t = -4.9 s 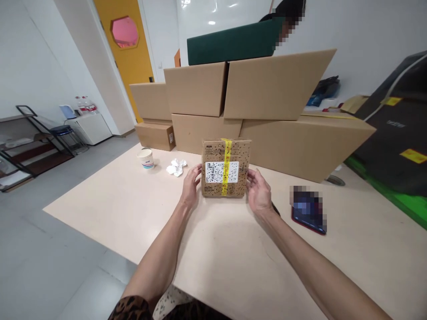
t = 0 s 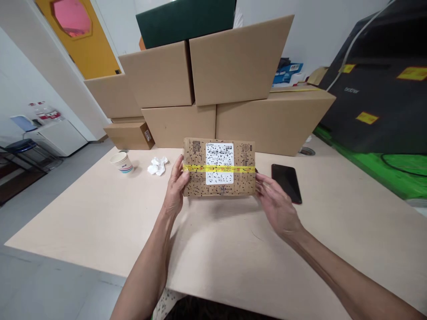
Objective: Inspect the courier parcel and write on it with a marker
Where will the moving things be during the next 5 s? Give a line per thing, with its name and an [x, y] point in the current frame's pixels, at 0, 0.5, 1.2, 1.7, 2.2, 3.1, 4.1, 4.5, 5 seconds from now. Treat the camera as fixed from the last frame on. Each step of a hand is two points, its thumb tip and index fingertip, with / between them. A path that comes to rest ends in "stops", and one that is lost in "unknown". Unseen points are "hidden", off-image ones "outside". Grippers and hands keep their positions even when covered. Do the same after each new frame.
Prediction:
speckled cardboard parcel with yellow tape: [220, 168] [220, 173] [223, 180] [223, 179] [224, 176] [235, 172] [226, 166] [230, 173] [227, 172]
left hand: [188, 171]/[184, 155] [173, 164]/[186, 158] [186, 168]/[187, 161] [193, 174]/[188, 158] [186, 168]/[191, 157] [206, 179]/[188, 168] [209, 181]/[207, 169] [194, 174]/[201, 166] [197, 172]/[194, 165]
right hand: [264, 184]/[256, 176] [258, 187]/[248, 178] [271, 184]/[259, 173] [273, 183]/[262, 173] [267, 184]/[257, 172] [271, 179]/[261, 172] [252, 199]/[254, 169] [271, 188]/[265, 167] [250, 198]/[250, 171]

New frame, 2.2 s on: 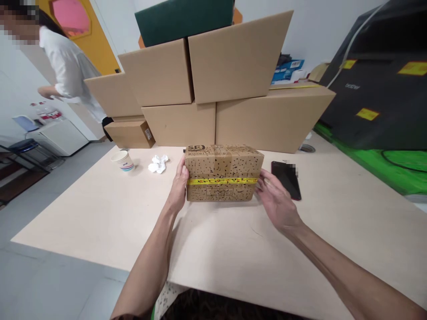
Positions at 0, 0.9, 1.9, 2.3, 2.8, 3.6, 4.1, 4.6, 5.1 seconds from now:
speckled cardboard parcel with yellow tape: [223, 173] [235, 170] [225, 163] [229, 170] [226, 170] [230, 178] [230, 183] [226, 180] [231, 173]
left hand: [185, 166]/[190, 155] [205, 176]/[188, 166] [208, 178]/[207, 167] [193, 171]/[200, 164] [197, 170]/[194, 163] [196, 169]/[196, 164] [198, 173]/[197, 162] [184, 162]/[203, 164] [184, 164]/[203, 165]
right hand: [266, 180]/[256, 169] [270, 175]/[260, 169] [251, 195]/[254, 166] [269, 184]/[264, 164] [249, 194]/[249, 168] [262, 178]/[251, 168] [268, 177]/[254, 167] [264, 175]/[251, 169] [273, 170]/[256, 168]

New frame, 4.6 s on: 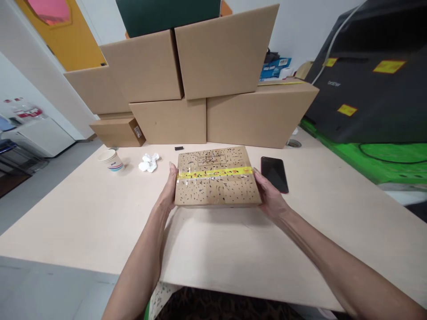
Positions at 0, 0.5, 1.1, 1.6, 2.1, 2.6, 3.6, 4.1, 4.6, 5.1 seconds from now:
speckled cardboard parcel with yellow tape: [217, 177] [222, 170] [216, 161] [214, 161] [208, 172] [207, 171] [211, 168] stops
left hand: [174, 160]/[195, 162] [174, 162]/[195, 162] [171, 161]/[192, 171] [168, 160]/[188, 162] [169, 182]/[169, 151] [187, 192]/[167, 149] [191, 196]/[172, 149] [199, 201]/[168, 148] [196, 196]/[173, 149] [197, 195]/[173, 149]
right hand: [253, 171]/[241, 165] [262, 165]/[246, 164] [262, 168]/[246, 168] [258, 172]/[244, 171] [252, 172]/[239, 173] [247, 176]/[237, 173] [251, 179]/[244, 175] [245, 180]/[240, 172] [252, 167]/[248, 164] [251, 169]/[254, 166]

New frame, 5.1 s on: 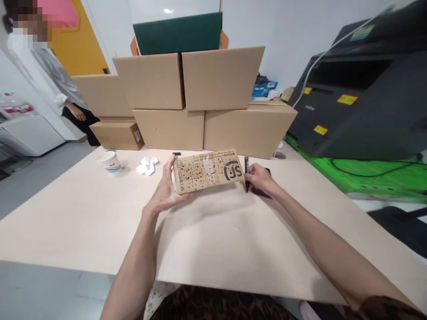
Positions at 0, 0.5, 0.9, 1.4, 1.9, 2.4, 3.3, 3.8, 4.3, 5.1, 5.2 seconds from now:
black marker pen: [247, 173] [280, 161] [274, 170] [272, 175] [262, 176] [265, 177] [265, 178] [273, 170] [268, 169] [267, 179] [259, 182]
right hand: [242, 176]/[245, 174] [281, 157]/[268, 159] [250, 172]/[255, 172] [237, 173]/[243, 173] [235, 172]/[238, 177] [233, 173]/[237, 180] [238, 175]/[241, 180] [242, 166]/[246, 174] [239, 162]/[243, 170] [234, 170]/[237, 176] [231, 173]/[234, 179]

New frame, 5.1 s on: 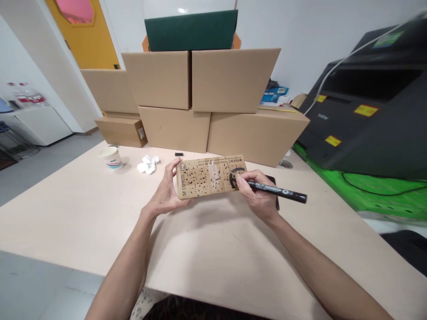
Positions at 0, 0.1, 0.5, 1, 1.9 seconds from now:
black marker pen: [274, 190] [265, 192] [272, 188] [284, 191] [234, 209]
right hand: [237, 177]/[240, 184] [234, 180]/[237, 187] [236, 182]/[240, 191] [246, 189]/[257, 198] [255, 191]/[264, 188]

